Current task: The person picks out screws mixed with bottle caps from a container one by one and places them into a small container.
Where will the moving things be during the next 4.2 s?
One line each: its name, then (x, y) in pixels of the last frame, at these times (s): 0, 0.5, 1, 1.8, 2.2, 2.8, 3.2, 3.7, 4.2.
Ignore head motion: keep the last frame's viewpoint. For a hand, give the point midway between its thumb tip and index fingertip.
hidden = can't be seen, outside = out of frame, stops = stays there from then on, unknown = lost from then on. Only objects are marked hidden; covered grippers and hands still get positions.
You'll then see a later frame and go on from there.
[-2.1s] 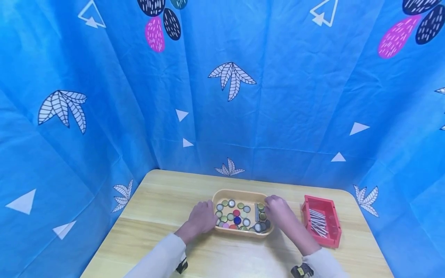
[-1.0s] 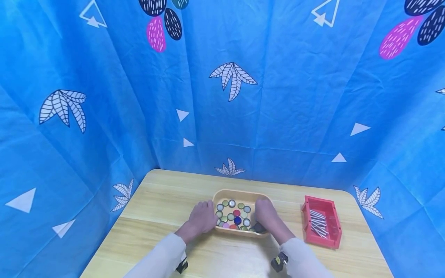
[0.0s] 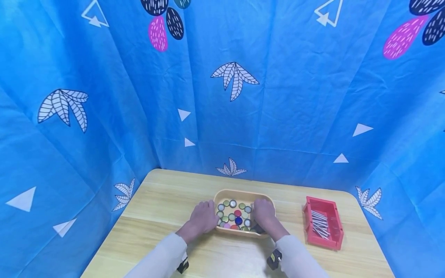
long silver screw: hidden hidden (258, 203) (266, 202) (282, 204) (298, 207) (309, 210) (317, 213) hidden
right hand: (255, 213) (257, 210) (258, 210) (269, 209) (287, 211) (302, 215) (311, 216) (322, 221) (321, 226)

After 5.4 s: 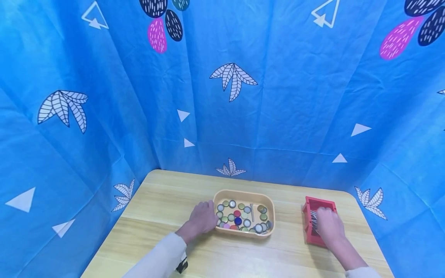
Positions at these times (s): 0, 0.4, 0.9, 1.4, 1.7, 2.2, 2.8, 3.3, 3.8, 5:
long silver screw: (252, 212) (252, 212) (252, 212) (252, 212) (252, 212) (252, 212) (252, 210) (253, 205) (259, 203) (287, 206)
right hand: (319, 219) (306, 215) (286, 205) (262, 203) (254, 208) (252, 216) (251, 216) (252, 210) (258, 206) (287, 210)

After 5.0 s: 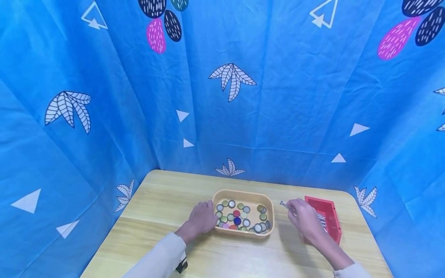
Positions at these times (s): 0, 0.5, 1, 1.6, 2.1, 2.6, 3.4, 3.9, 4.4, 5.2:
long silver screw: (286, 206) (298, 207) (307, 212) (316, 217) (317, 219) (319, 221) hidden hidden hidden hidden
right hand: (287, 209) (298, 212) (307, 215) (317, 219) (320, 220) (322, 220) (321, 223) (318, 225) (317, 225) unknown

